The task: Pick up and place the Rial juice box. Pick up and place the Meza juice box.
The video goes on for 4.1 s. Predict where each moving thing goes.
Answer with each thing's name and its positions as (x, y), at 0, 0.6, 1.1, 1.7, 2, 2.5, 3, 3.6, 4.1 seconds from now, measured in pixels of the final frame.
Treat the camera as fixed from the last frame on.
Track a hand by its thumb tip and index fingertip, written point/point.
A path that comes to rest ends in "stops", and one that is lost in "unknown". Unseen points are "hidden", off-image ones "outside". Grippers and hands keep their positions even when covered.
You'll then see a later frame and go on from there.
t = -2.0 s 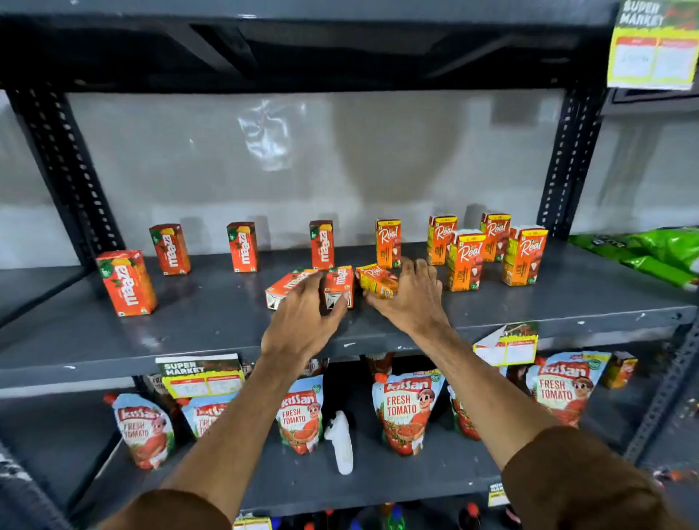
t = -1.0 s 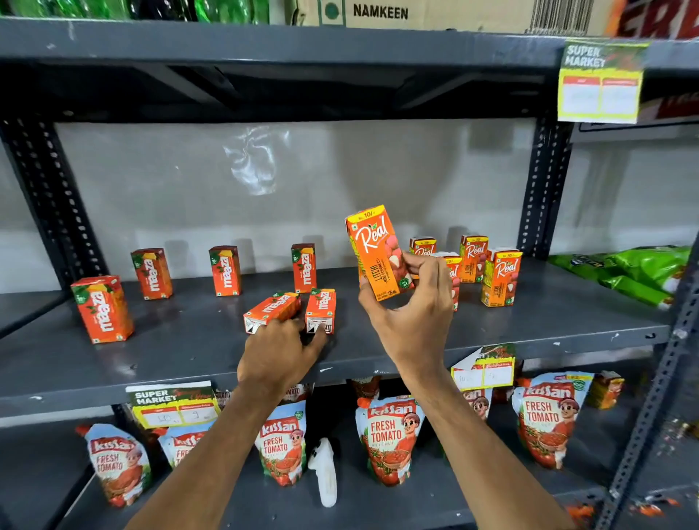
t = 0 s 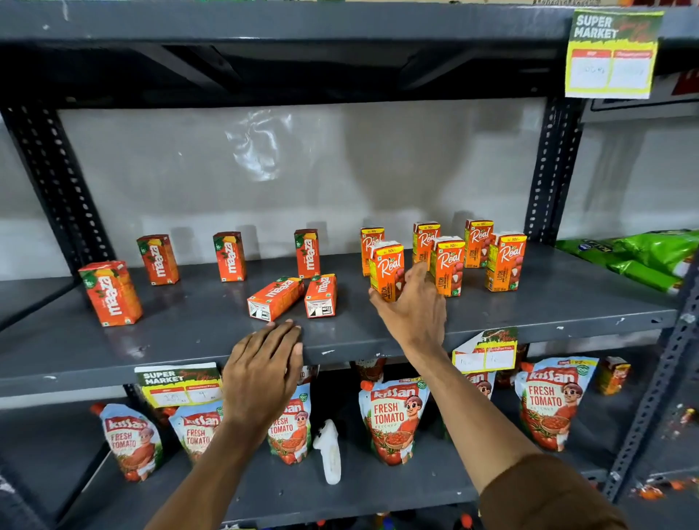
red Maaza juice box: (321, 295) (321, 295) (321, 292) (307, 263) (289, 224) (308, 264) (312, 280) stops
red Maaza juice box: (275, 298) (275, 298) (275, 298) (275, 298) (275, 298) (275, 298) (275, 298) (269, 297) (241, 303)
left hand: (294, 345)/(289, 328) (294, 346)/(290, 329) (248, 342)/(231, 328) (244, 345)/(231, 330) (245, 344)/(233, 330) (244, 344)/(233, 329) (244, 344)/(232, 329) (211, 334)/(201, 339) (201, 338)/(193, 345)
right hand: (369, 287)/(408, 274) (355, 285)/(403, 270) (295, 304)/(330, 291) (286, 279)/(325, 256) (263, 247)/(312, 229) (289, 278)/(329, 265) (287, 302)/(339, 272) (234, 298)/(269, 281) (206, 312)/(235, 285)

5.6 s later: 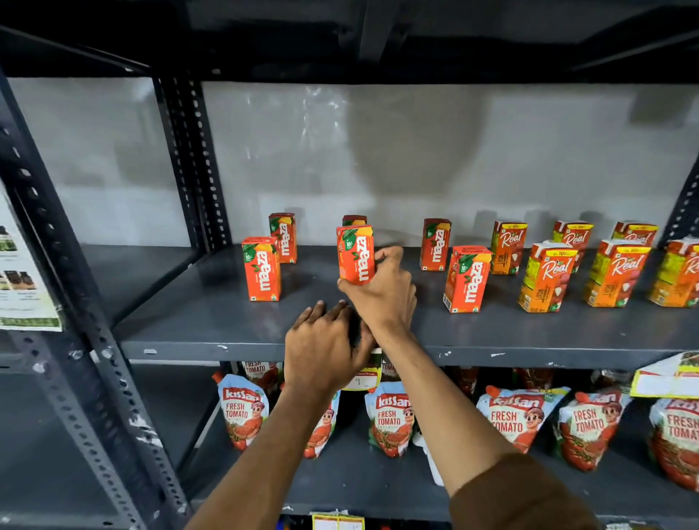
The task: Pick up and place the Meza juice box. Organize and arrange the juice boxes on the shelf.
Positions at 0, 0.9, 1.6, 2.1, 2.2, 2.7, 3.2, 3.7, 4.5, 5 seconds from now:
orange Real juice box: (547, 278) (547, 278) (547, 278) (547, 278) (547, 278) (547, 278) (547, 278) (547, 278) (540, 270) (535, 271)
red Maaza juice box: (467, 279) (467, 279) (465, 275) (450, 272) stops
red Maaza juice box: (355, 255) (355, 267) (354, 269) (354, 268) (354, 267) (354, 268) stops
left hand: (364, 324)/(348, 324) (363, 321)/(345, 315) (377, 296)/(325, 277) (375, 299)/(329, 278) (375, 299)/(330, 277) (374, 298)/(330, 276) (376, 300)/(325, 276) (534, 305)/(512, 277) (569, 301)/(507, 279) (566, 296)/(507, 277)
right hand: (339, 275)/(378, 257) (334, 294)/(379, 274) (436, 306)/(486, 280) (420, 298)/(462, 278) (420, 300)/(461, 280) (426, 300)/(467, 279) (425, 300)/(471, 278) (536, 285)/(577, 267) (589, 295)/(642, 274) (593, 295)/(642, 273)

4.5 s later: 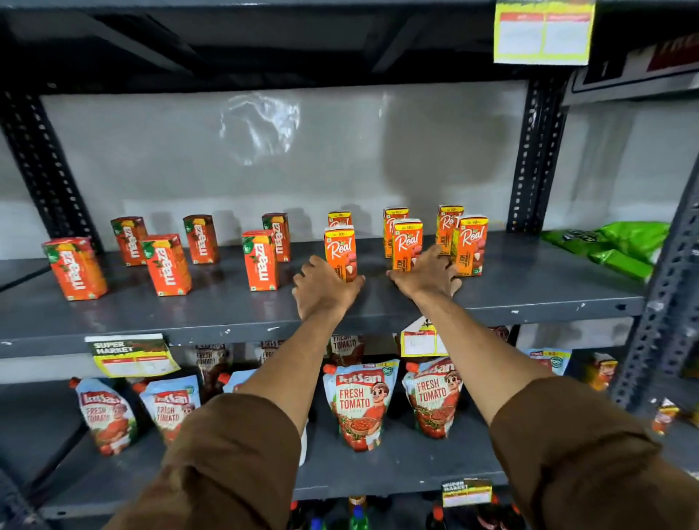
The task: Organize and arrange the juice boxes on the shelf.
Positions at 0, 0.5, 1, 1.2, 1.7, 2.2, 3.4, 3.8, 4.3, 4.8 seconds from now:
left hand: (364, 276)/(317, 262) (362, 273)/(318, 260) (364, 272)/(320, 259) (365, 271)/(319, 260) (370, 268)/(318, 250) (431, 261)/(368, 244) (430, 273)/(386, 251) (429, 273)/(387, 253) (400, 253)/(380, 243) (351, 267)/(336, 259)
right hand: (387, 270)/(436, 248) (386, 270)/(431, 247) (384, 269)/(430, 247) (384, 269)/(429, 248) (388, 268)/(435, 248) (440, 262)/(496, 248) (446, 267)/(485, 247) (446, 268)/(483, 247) (415, 241)/(424, 223) (352, 269)/(338, 274)

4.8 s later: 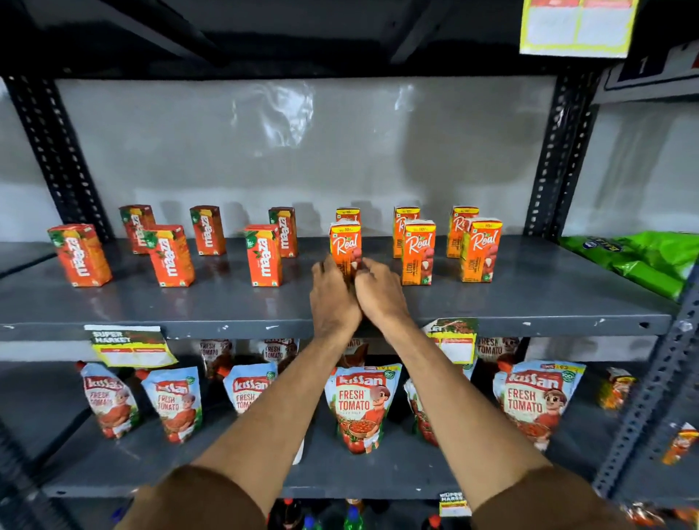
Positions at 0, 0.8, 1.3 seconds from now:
left hand: (356, 266)/(341, 258) (183, 260)/(178, 241) (105, 266)/(51, 254)
right hand: (357, 269)/(343, 274) (194, 271)/(183, 234) (121, 271)/(178, 247)

